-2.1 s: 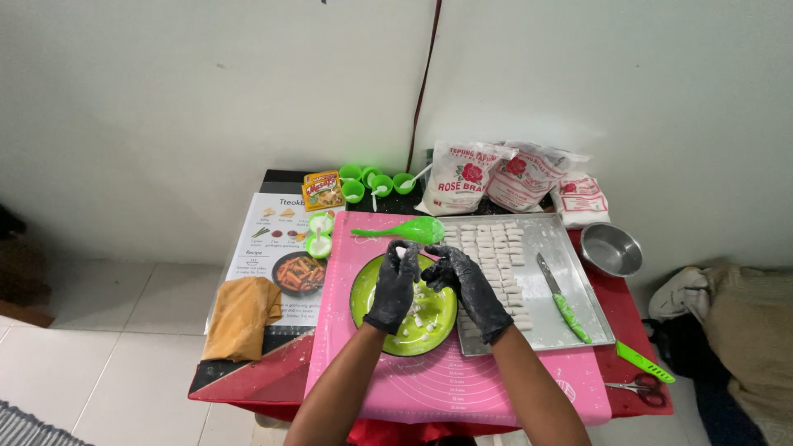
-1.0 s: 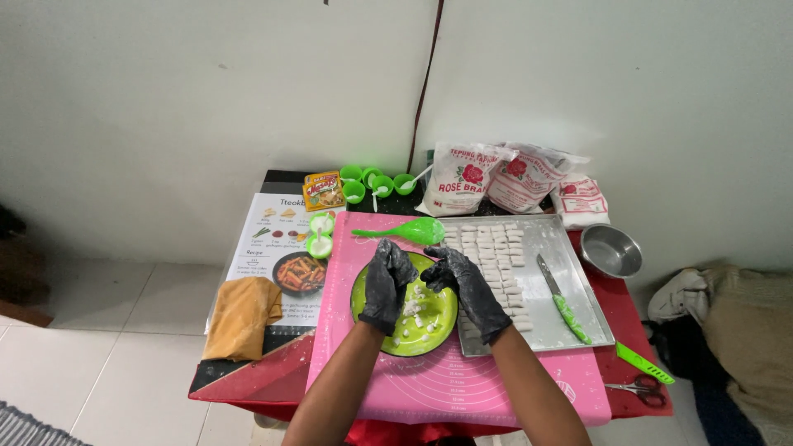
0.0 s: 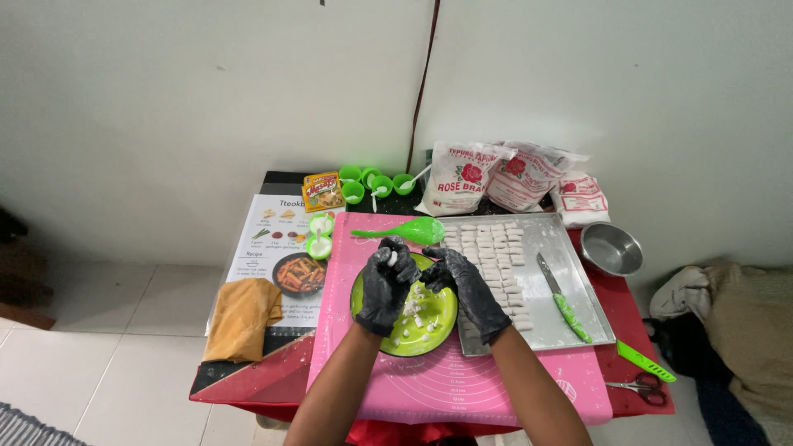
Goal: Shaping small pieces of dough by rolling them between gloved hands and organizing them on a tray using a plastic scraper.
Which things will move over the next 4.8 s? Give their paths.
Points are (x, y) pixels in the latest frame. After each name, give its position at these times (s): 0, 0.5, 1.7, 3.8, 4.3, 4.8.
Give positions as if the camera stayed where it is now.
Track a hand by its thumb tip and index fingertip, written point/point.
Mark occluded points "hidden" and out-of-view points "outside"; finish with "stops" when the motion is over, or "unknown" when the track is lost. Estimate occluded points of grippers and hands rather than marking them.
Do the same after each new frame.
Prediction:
small white dough piece: (393, 258) (393, 263) (406, 246) hidden (468, 249) (471, 254)
left hand: (391, 248)/(394, 244) (396, 251)/(400, 250) (408, 222)/(421, 208) (452, 222)/(453, 193) (462, 222)/(453, 180) (477, 245)/(458, 185)
right hand: (439, 253)/(424, 251) (441, 254)/(426, 251) (477, 237)/(447, 223) (498, 231)/(471, 193) (513, 279)/(495, 206) (473, 261)/(491, 181)

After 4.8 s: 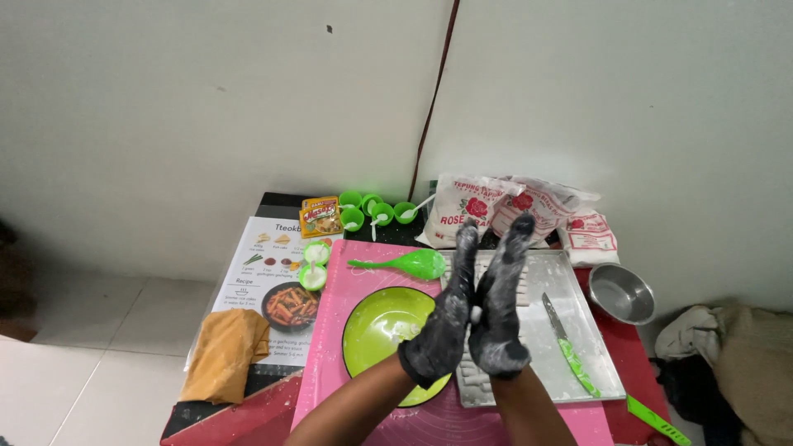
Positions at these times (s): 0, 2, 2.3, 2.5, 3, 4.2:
left hand: (482, 301)/(463, 231) (475, 311)/(479, 246) (416, 261)/(443, 224) (455, 276)/(466, 241) (442, 257)/(467, 238) (420, 231)/(468, 229)
right hand: (479, 327)/(502, 236) (515, 337)/(536, 250) (466, 349)/(475, 251) (488, 287)/(522, 230) (465, 283)/(504, 216) (415, 349)/(405, 265)

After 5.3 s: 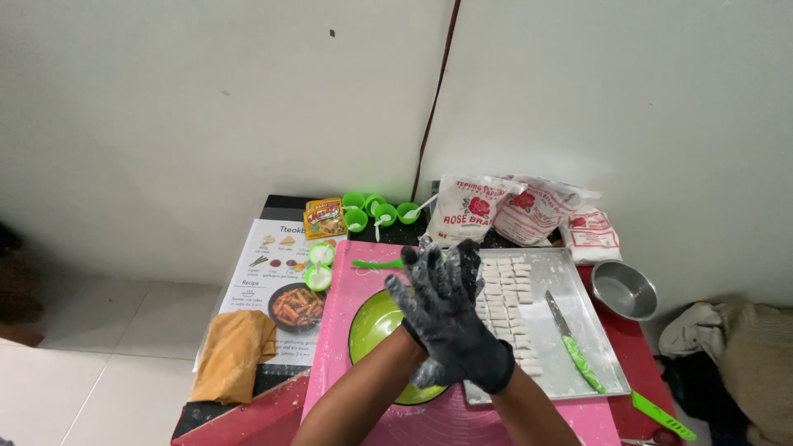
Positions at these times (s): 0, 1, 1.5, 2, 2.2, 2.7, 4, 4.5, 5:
small white dough piece: hidden hidden hidden (467, 292) hidden hidden hidden hidden (488, 287)
left hand: (428, 358)/(410, 259) (430, 230)/(476, 227) (433, 218)/(467, 209) (428, 237)/(489, 238) (422, 247)/(474, 237) (439, 241)/(488, 240) (426, 328)/(429, 266) (431, 245)/(484, 237) (428, 243)/(494, 238)
right hand: (449, 289)/(446, 224) (408, 392)/(391, 298) (415, 334)/(422, 255) (455, 299)/(468, 234) (453, 273)/(474, 218) (481, 270)/(485, 237) (463, 285)/(462, 221) (416, 331)/(412, 264) (477, 259)/(488, 203)

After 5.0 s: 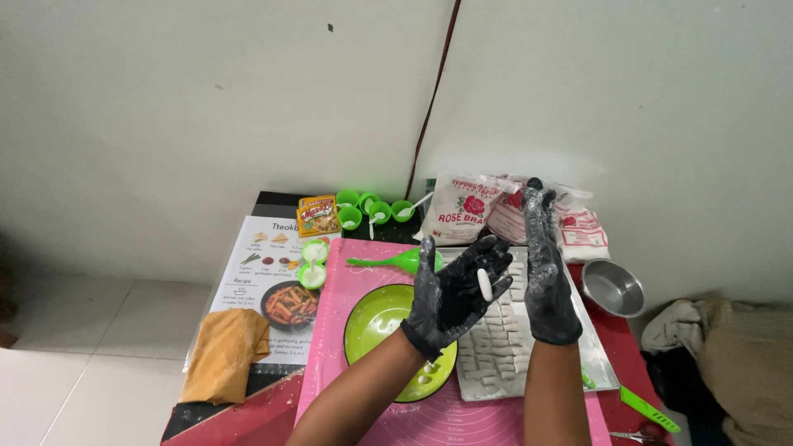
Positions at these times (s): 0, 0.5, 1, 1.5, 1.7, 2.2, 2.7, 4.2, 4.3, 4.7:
small white dough piece: (484, 285) (477, 272) (472, 272) (466, 273) (464, 273) (433, 256) hidden (523, 307) stops
green-handled knife: (566, 339) (566, 339) (566, 339) (566, 339) (566, 339) (566, 339) (566, 339) (554, 347) (547, 354) (540, 356)
left hand: (425, 241)/(491, 236) (415, 233)/(478, 222) (403, 237)/(465, 218) (417, 226)/(474, 223) (411, 223)/(472, 221) (386, 219)/(423, 199) (397, 246)/(445, 212) (379, 271)/(405, 252) (381, 271)/(406, 255) (382, 272)/(409, 258)
right hand: (475, 257)/(488, 201) (461, 270)/(475, 205) (418, 312)/(422, 243) (414, 340)/(419, 249) (443, 287)/(458, 228) (422, 275)/(436, 244) (522, 294)/(528, 277) (548, 356)/(560, 339) (542, 361)/(550, 342) (536, 368)/(545, 353)

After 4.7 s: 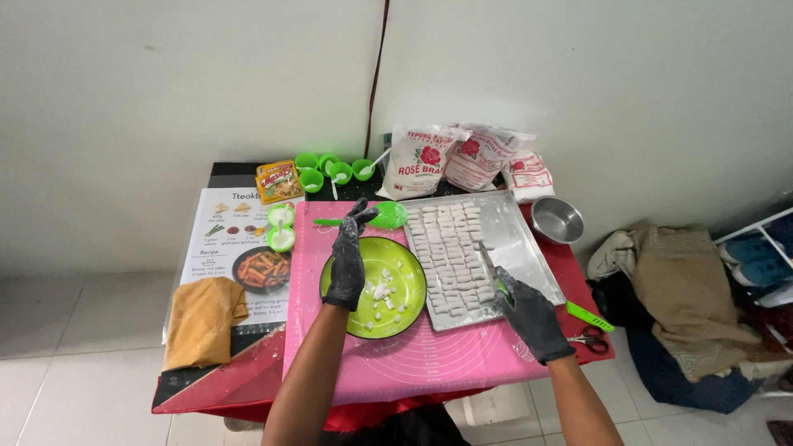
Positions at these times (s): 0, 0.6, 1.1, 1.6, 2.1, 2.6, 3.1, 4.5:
green-handled knife: (497, 281) (496, 282) (496, 282) (500, 282) (508, 285) (511, 281) (508, 279) (519, 252)
right hand: (496, 296)/(503, 283) (493, 296)/(502, 283) (496, 295)/(503, 280) (498, 293)/(506, 279) (509, 301)/(518, 288) (511, 293)/(522, 282) (507, 294)/(517, 280) (498, 259)/(506, 243)

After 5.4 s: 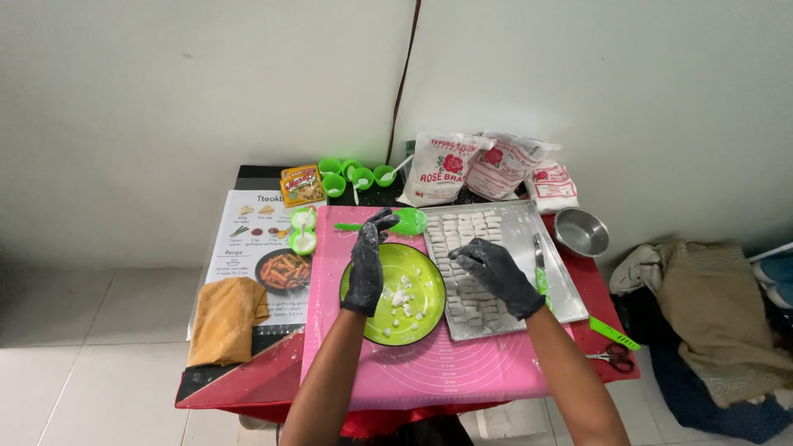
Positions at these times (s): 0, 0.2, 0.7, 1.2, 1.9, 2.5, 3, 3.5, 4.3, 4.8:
right hand: (454, 261)/(454, 255) (481, 251)/(484, 242) (494, 262)/(500, 247) (489, 249)/(494, 241) (508, 258)/(515, 243) (504, 259)/(513, 241) (500, 257)/(509, 240) (501, 258)/(511, 240) (414, 297)/(406, 285) (393, 310)/(394, 298)

